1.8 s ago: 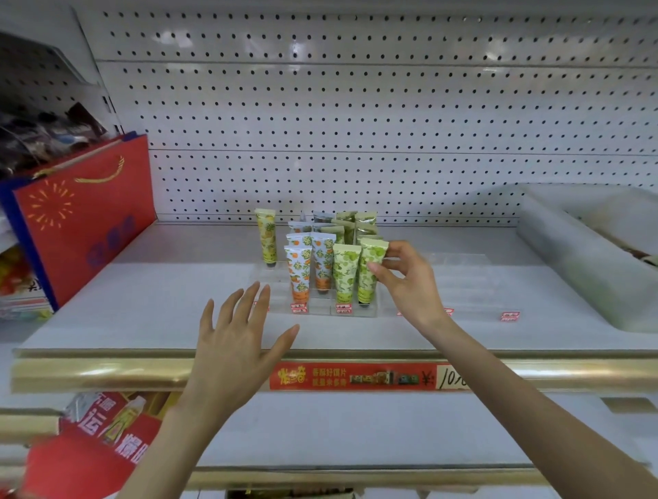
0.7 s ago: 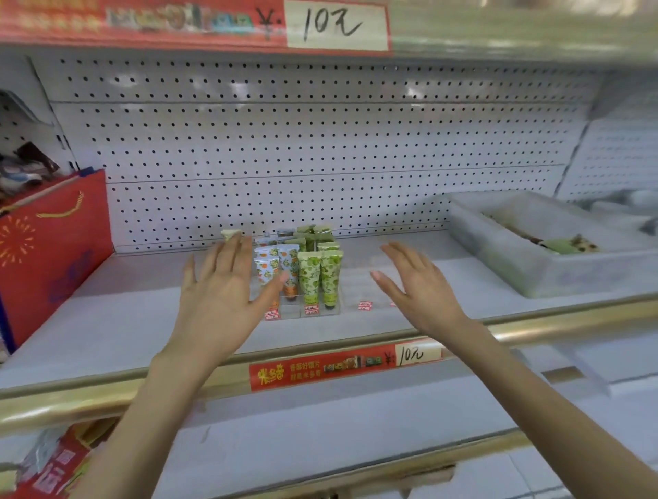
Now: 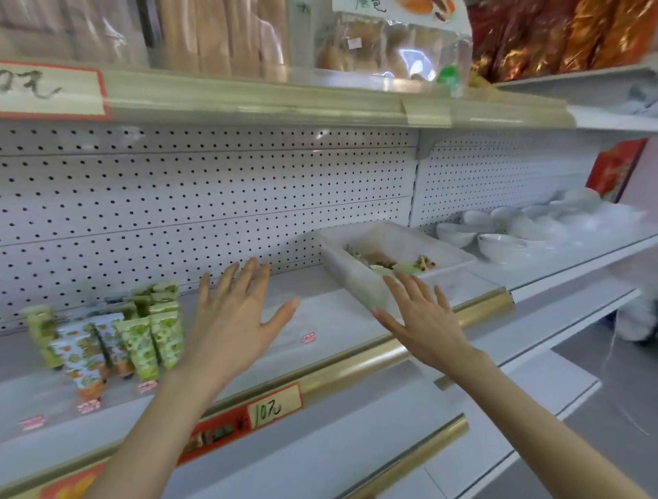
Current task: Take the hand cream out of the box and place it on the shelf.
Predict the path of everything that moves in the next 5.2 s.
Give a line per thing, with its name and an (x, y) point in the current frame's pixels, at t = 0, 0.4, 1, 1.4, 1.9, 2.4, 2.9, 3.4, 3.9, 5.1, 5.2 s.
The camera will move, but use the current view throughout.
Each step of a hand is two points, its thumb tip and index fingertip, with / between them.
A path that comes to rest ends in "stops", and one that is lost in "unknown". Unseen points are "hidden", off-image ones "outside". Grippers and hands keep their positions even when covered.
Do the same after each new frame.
yellow pineapple hand cream tube: hidden hidden (376, 277) (376, 277) (376, 277) (376, 277) (381, 283) (383, 254) (371, 223) (342, 249) (345, 247)
left hand: (294, 301)/(267, 257) (369, 291)/(323, 265) (365, 245)/(332, 231) (359, 237)/(338, 224) (353, 243)/(332, 234) (351, 242)/(331, 233) (347, 238)/(329, 231) (358, 233)/(342, 227) (366, 238)/(360, 236) (343, 259)/(339, 260) (347, 258)/(345, 257)
right hand: (377, 309)/(384, 272) (420, 290)/(413, 265) (384, 242)/(382, 231) (368, 240)/(362, 231) (339, 254)/(337, 247) (356, 252)/(348, 247) (365, 281)/(355, 277) (370, 250)/(360, 244) (367, 200)/(362, 208) (373, 280)/(367, 278) (375, 281)/(369, 280)

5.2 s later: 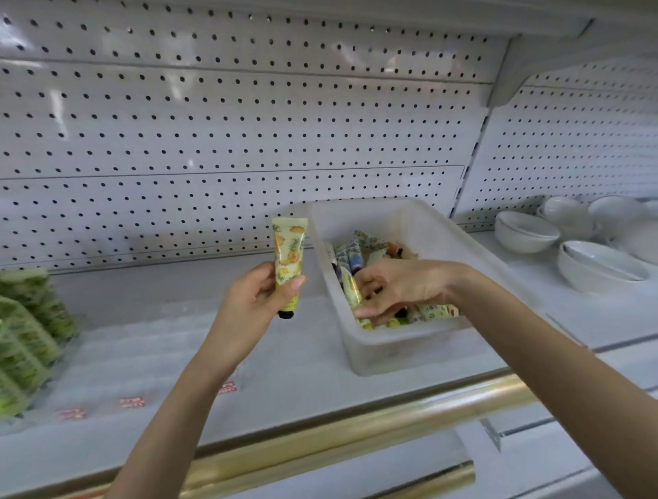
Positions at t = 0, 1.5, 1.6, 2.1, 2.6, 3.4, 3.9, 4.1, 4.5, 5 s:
yellow pineapple hand cream tube: (289, 265) hidden hidden outside outside outside outside outside outside outside
yellow pineapple hand cream tube: (354, 296) hidden hidden hidden outside outside outside outside outside outside
left hand: (302, 278)/(303, 271) outside outside outside outside outside outside outside outside outside
right hand: (352, 315)/(351, 305) outside outside outside outside outside outside outside outside outside

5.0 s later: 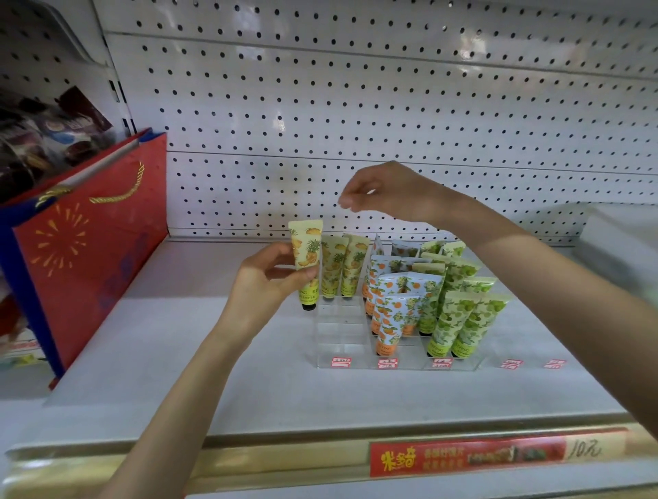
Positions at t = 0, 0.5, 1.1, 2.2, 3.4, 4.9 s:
yellow pineapple hand cream tube: (306, 263) (327, 267) (331, 284) (350, 275) hidden hidden
left hand: (316, 268)/(313, 250) (329, 270)/(323, 251) (309, 341)/(286, 281) (387, 293)/(358, 213) outside outside
right hand: (342, 201)/(343, 205) (324, 247)/(323, 238) (325, 267)/(326, 258) (459, 257)/(483, 208) outside outside

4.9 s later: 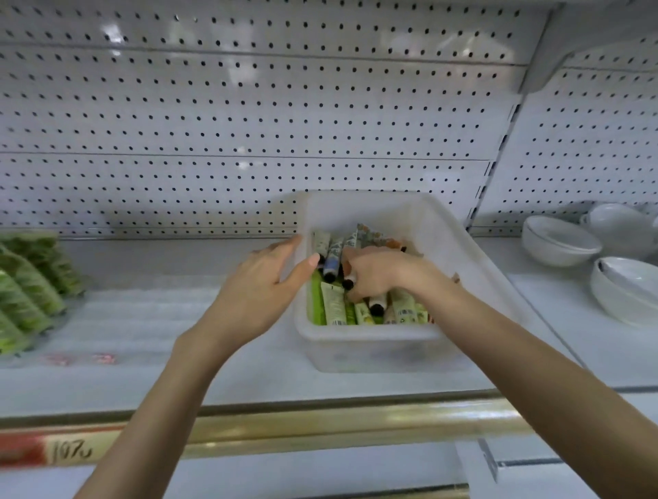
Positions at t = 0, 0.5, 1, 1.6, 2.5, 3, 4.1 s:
yellow pineapple hand cream tube: (377, 299) (336, 248) (329, 237) (268, 223) (270, 247) (279, 247) (115, 252)
yellow pineapple hand cream tube: (363, 313) (363, 313) (363, 313) (363, 313) (355, 307) (345, 301) (230, 239)
left hand: (316, 253)/(305, 226) (323, 236)/(330, 230) (345, 245)/(337, 235) (269, 225)/(276, 220) (274, 250)/(285, 238) (283, 251)/(295, 240) (110, 260)/(139, 241)
right hand: (347, 296)/(348, 270) (338, 210)/(341, 199) (338, 195)/(342, 187) (345, 259)/(346, 256) (338, 288)/(343, 284) (333, 303)/(335, 281) (192, 221)/(194, 193)

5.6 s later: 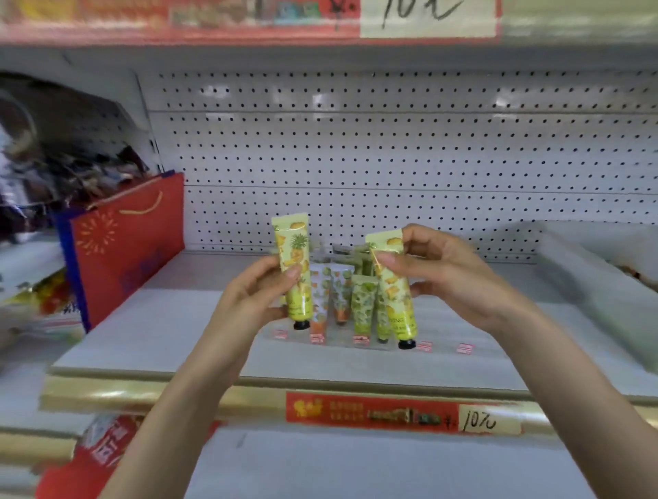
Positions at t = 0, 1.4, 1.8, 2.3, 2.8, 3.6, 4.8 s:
yellow pineapple hand cream tube: (295, 270) (245, 263) (249, 268) (255, 273) (260, 274) (282, 273) (283, 287)
yellow pineapple hand cream tube: (395, 287) (295, 265) (295, 270) (299, 275) stops
left hand: (299, 271)/(308, 264) (244, 262)/(242, 253) (249, 268)/(246, 257) (254, 274)/(253, 262) (257, 274)/(256, 262) (251, 305)/(242, 292) (231, 282)/(235, 248)
right hand: (381, 262)/(386, 258) (290, 245)/(297, 243) (290, 249)/(296, 250) (292, 254)/(300, 251) (287, 225)/(290, 231) (272, 260)/(270, 249) (276, 228)/(281, 224)

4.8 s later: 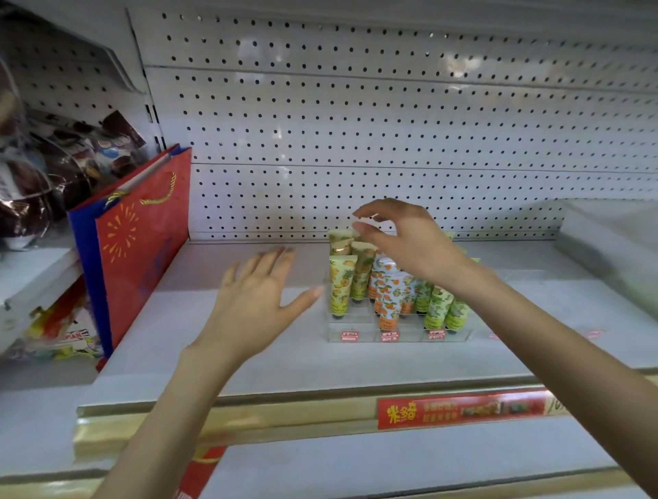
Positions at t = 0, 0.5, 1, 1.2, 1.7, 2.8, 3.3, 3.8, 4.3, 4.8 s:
left hand: (320, 289)/(293, 244) (371, 295)/(341, 231) (559, 301)/(479, 221) outside/(562, 242) outside outside outside outside outside outside
right hand: (354, 222)/(351, 216) (450, 276)/(467, 227) (615, 304)/(621, 258) outside outside outside outside outside outside outside

